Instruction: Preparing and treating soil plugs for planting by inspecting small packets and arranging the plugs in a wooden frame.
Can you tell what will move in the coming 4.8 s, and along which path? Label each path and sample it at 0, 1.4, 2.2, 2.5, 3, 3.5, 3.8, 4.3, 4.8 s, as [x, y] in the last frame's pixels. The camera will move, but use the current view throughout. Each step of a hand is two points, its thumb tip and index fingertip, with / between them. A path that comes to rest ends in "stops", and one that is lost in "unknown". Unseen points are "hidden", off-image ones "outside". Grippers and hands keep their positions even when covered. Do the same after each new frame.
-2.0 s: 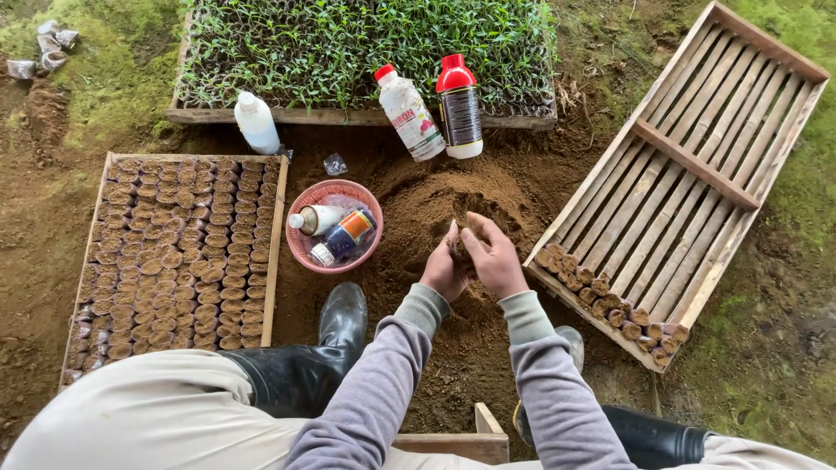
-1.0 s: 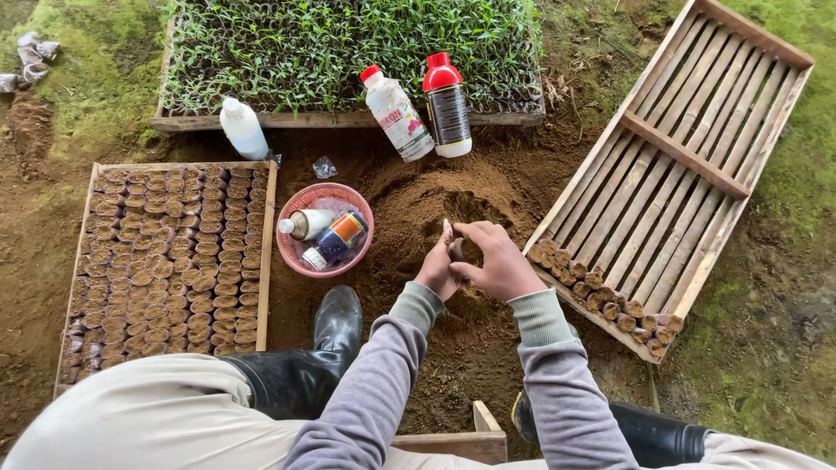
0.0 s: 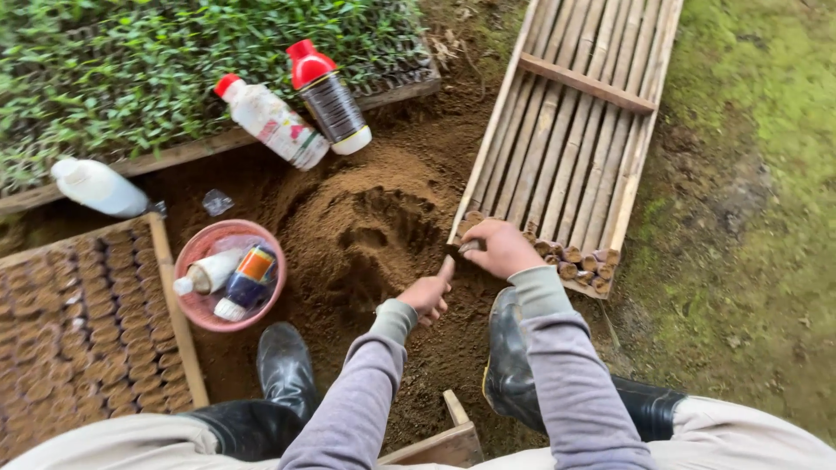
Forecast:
soil-filled plastic plug: [469, 247] [589, 243] [589, 249] [592, 250] stops
left hand: [450, 262]/[452, 295] [495, 284]/[478, 285] [487, 286]/[472, 286] [486, 287]/[471, 286] [482, 290]/[470, 290] [481, 290]/[470, 292] [478, 290]/[468, 291] [415, 261]/[406, 261] [342, 287]/[341, 288]
right hand: [468, 257]/[464, 244] [583, 242]/[584, 237] [586, 244]/[586, 240] [582, 249]/[592, 235] [572, 253]/[596, 242] [578, 255]/[611, 250] [580, 248]/[615, 241] [446, 238]/[474, 208] [379, 295]/[379, 279]

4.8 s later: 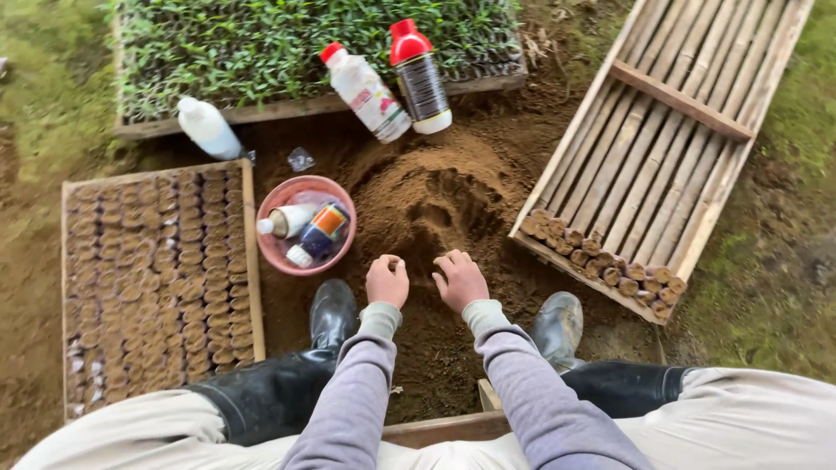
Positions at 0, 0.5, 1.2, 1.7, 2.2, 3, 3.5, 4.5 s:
small clear plastic plug bag: hidden hidden [441, 251] [438, 241] [437, 239] [437, 241] [445, 241] [451, 236]
left hand: [401, 261]/[399, 262] [413, 275]/[404, 260] [425, 270]/[419, 261] [433, 243]/[430, 240] [430, 236]/[432, 240] [424, 237]/[421, 235] [449, 249]/[439, 236] [440, 239]/[430, 226]
right hand: [433, 277]/[436, 261] [445, 261]/[442, 251] [443, 252]/[446, 250] [442, 243]/[446, 241] [454, 233]/[452, 233] [445, 242]/[444, 225] [455, 236]/[453, 224] [467, 209]/[457, 215]

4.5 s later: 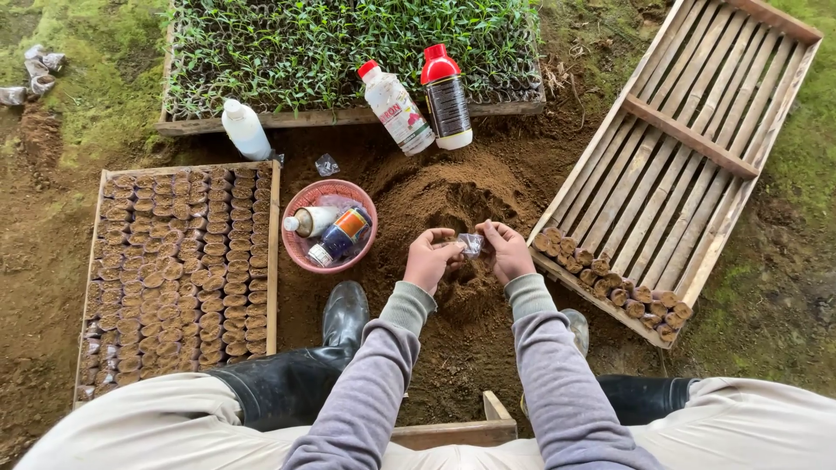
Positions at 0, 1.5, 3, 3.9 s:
left hand: [460, 245]/[451, 234] [469, 237]/[462, 235] [452, 227]/[453, 233] [480, 278]/[473, 254]
right hand: [486, 220]/[476, 226] [473, 221]/[471, 226] [468, 226]/[465, 228] [477, 233]/[475, 238]

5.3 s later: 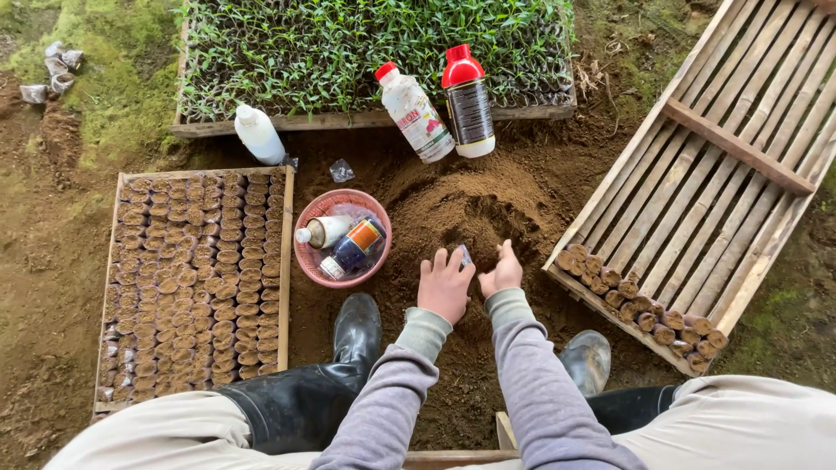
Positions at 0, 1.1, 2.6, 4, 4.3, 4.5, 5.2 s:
small clear plastic plug bag: [464, 257] [466, 255] [463, 248] [474, 281] [477, 283] [477, 283] [470, 278]
left hand: [467, 299]/[469, 270] [469, 288]/[473, 283] [467, 299]/[464, 264] [468, 316]/[472, 288] [474, 328]/[475, 286] stops
right hand: [507, 234]/[493, 239] [509, 215]/[492, 247] [478, 265]/[471, 238] [492, 293]/[476, 278] [480, 313]/[490, 286] [486, 308]/[488, 291] [487, 287]/[476, 274]

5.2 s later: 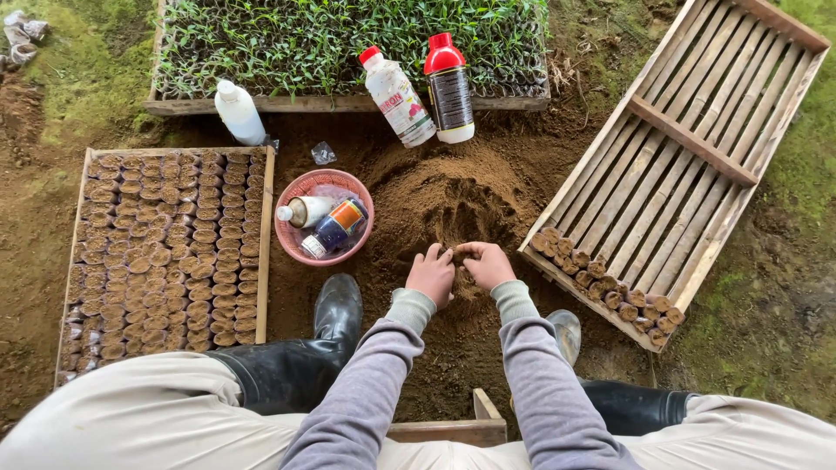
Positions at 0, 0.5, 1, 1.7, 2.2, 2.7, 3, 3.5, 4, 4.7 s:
left hand: [451, 299]/[449, 267] [452, 297]/[449, 272] [455, 300]/[450, 264] [444, 296]/[450, 287] [451, 301]/[451, 289] [450, 302]/[453, 288] [450, 296]/[451, 282] [454, 289]/[453, 281] stops
right hand: [465, 264]/[455, 252] [476, 263]/[455, 252] [461, 287]/[466, 272] [458, 265]/[451, 253] [468, 267]/[453, 259] [461, 281]/[462, 264] [458, 281]/[459, 274] [463, 259]/[457, 251] [453, 256]/[464, 253] [466, 266]/[473, 261]

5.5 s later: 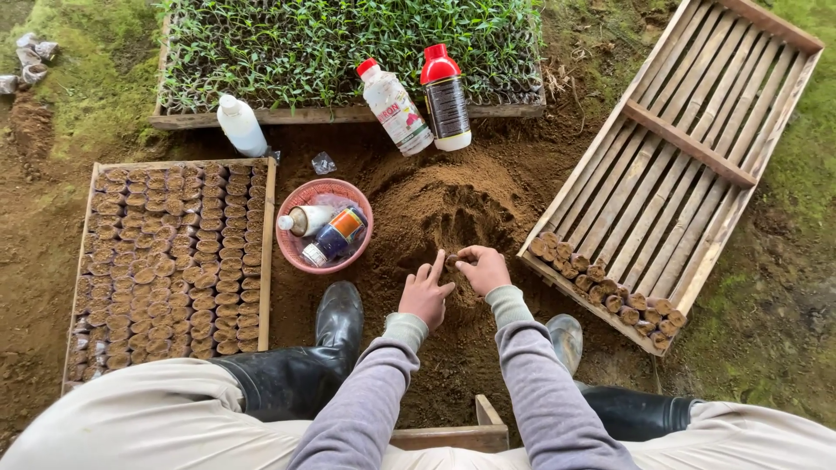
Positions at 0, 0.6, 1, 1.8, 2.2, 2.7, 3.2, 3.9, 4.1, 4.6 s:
left hand: [441, 302]/[451, 287] [441, 312]/[449, 294] [444, 312]/[454, 292] [444, 312]/[458, 282] [440, 319]/[453, 290] [444, 323]/[457, 296] [425, 298]/[434, 279] [441, 239]/[458, 248] [438, 234]/[458, 245] [431, 221]/[442, 245]
right hand: [460, 265]/[458, 256] [456, 258]/[472, 256] [466, 255]/[478, 262] [458, 249]/[467, 255] [454, 256]/[466, 258] [465, 257]/[469, 261] [446, 277]/[448, 255] [449, 275]/[446, 252] [446, 274]/[443, 244] [426, 286]/[435, 248]

